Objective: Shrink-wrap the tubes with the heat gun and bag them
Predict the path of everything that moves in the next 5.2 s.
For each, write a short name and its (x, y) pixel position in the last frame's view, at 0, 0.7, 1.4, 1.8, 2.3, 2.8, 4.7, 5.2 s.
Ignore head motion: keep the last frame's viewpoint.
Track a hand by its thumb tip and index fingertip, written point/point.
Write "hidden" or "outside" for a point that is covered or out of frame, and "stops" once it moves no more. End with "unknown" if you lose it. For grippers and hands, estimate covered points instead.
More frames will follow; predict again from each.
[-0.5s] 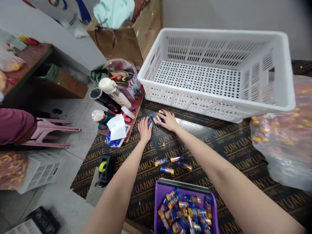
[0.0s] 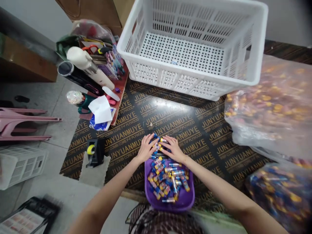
purple dustpan: (170, 182) (173, 202) outside outside hidden hidden (197, 194) (190, 191)
bunch of blue-labelled tubes: (158, 144) (168, 173) (245, 218) outside outside outside hidden hidden
blue-labelled tube with yellow cap: hidden (173, 153) (173, 153) (235, 141) hidden hidden hidden hidden
left hand: (156, 147)/(158, 139) (167, 178)/(171, 167) (182, 143)/(180, 132) (221, 140)/(222, 135) (232, 145)/(227, 138) outside (221, 232)/(214, 213) unknown
right hand: (163, 151)/(160, 143) (189, 201)/(193, 186) outside unknown

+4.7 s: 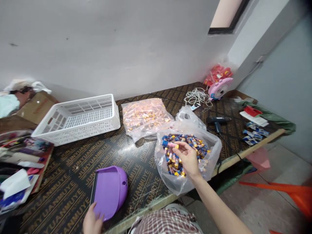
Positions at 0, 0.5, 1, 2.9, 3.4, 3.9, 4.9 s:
clear bag of blue-labelled tubes: (188, 156) (188, 156) (188, 156) (150, 173) hidden hidden outside
blue-labelled tube with yellow cap: (171, 145) (130, 181) (133, 196) hidden hidden hidden hidden
left hand: (103, 194)/(105, 188) (125, 172)/(135, 171) (129, 179)/(137, 182) unknown
right hand: (174, 148)/(175, 144) (141, 198)/(144, 164) (135, 218)/(131, 180) unknown

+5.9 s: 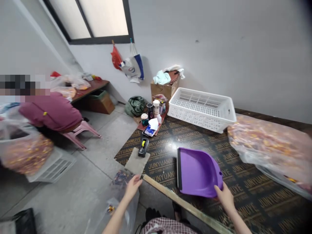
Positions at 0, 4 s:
large clear bag of pink tubes: (273, 148) (285, 186)
left hand: (144, 180)/(142, 177) (291, 184)/(275, 185)

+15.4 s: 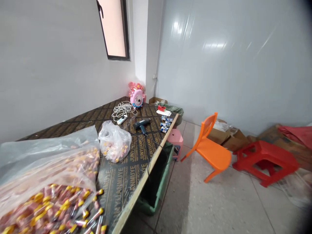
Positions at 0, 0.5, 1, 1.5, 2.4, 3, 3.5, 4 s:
stack of blue shrink sleeves: (165, 124) (165, 124) (165, 124) (165, 124) (162, 124) (158, 128) (157, 137) (154, 205)

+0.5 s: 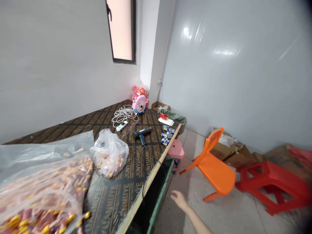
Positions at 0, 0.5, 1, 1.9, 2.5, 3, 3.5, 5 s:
stack of blue shrink sleeves: (166, 135) (166, 135) (166, 135) (164, 135) (159, 142) (157, 154) outside hidden
stack of blue shrink sleeves: (170, 135) (170, 135) (170, 135) (170, 135) (170, 135) (166, 134) hidden outside

